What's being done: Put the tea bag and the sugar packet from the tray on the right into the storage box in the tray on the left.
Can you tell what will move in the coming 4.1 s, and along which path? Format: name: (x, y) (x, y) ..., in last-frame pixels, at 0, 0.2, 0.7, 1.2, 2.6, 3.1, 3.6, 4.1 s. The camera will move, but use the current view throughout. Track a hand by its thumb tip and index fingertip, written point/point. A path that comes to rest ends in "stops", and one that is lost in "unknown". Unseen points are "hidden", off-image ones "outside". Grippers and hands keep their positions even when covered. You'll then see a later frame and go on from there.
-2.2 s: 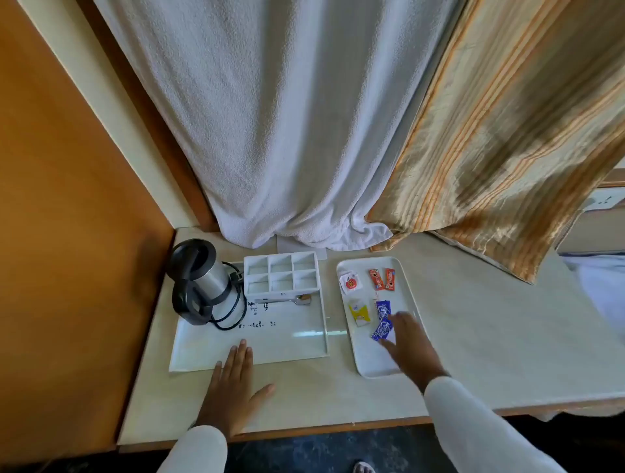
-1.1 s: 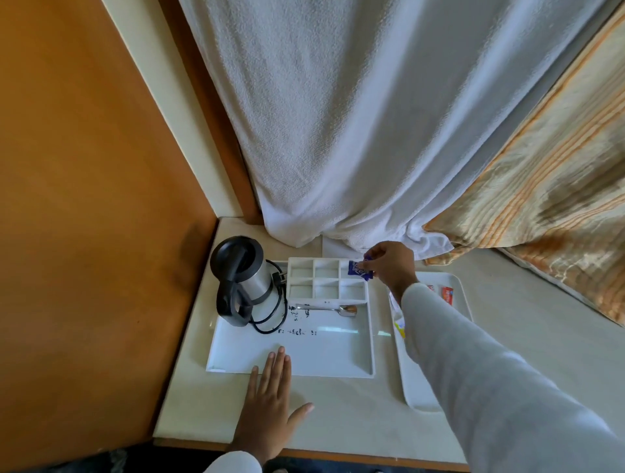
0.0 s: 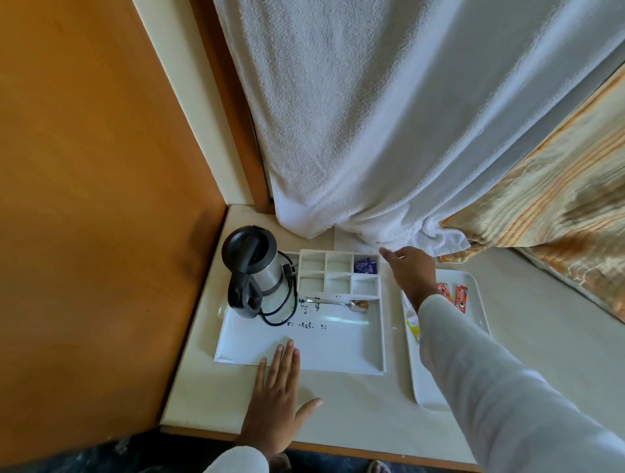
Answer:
yellow tea bag: (413, 329) (413, 329) (417, 331) (352, 254) (343, 263) stops
white packet with red logo: (413, 295) (413, 295) (413, 295) hidden (402, 276) (364, 286) stops
red sachets: (454, 295) (454, 295) (454, 295) (454, 295) (454, 295) (454, 295) (450, 295) (440, 291)
right hand: (383, 249)/(392, 268) (420, 306)/(439, 308) (416, 331)/(426, 330) (349, 257)/(356, 258) (398, 274)/(409, 276) (365, 286)/(369, 279) (440, 289)/(463, 301) (433, 293)/(440, 301)

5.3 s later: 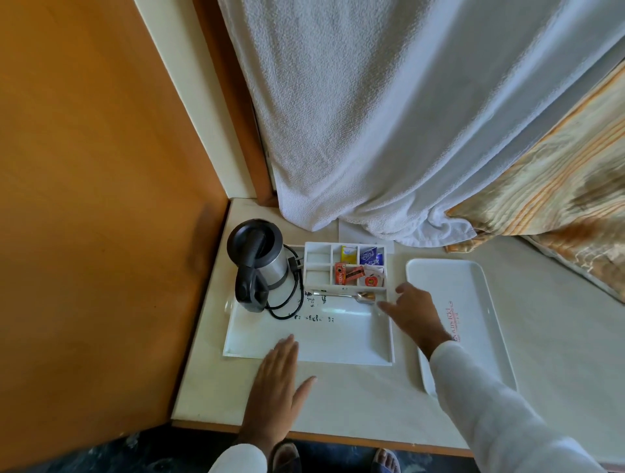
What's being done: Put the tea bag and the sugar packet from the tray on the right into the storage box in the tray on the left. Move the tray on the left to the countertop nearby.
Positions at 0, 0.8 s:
left hand: (313, 377)/(296, 344) (236, 315)/(234, 308)
right hand: (378, 303)/(396, 294) (389, 318)/(394, 318)

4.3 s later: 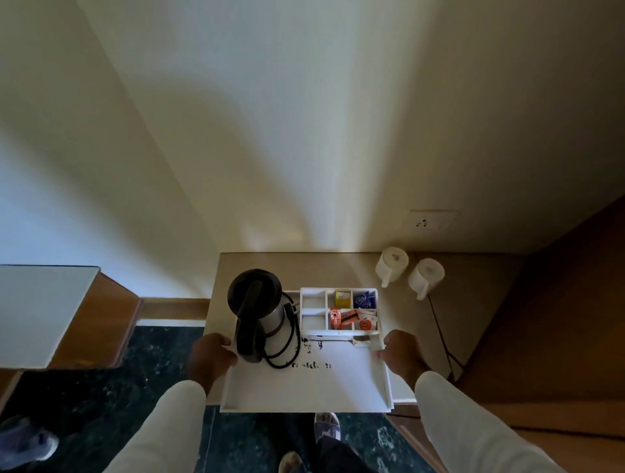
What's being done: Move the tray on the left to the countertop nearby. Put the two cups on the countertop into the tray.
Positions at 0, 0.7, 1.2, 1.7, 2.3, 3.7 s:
large white serving tray: (308, 353) (299, 319) stops
white cup: (392, 264) (392, 264) (390, 263) (356, 280) (307, 324) (305, 323)
white cup: (426, 276) (426, 276) (426, 276) (426, 276) (426, 276) (349, 322)
left hand: (234, 363)/(229, 347) (236, 321)/(229, 316) (275, 369)/(260, 351) (288, 376)/(263, 346) (286, 378)/(263, 346) (289, 373)/(262, 346)
right hand: (375, 357)/(384, 349) (357, 315)/(370, 318) (377, 280)/(381, 283) (349, 314)/(345, 304) (301, 357)/(305, 352) (344, 351)/(345, 349)

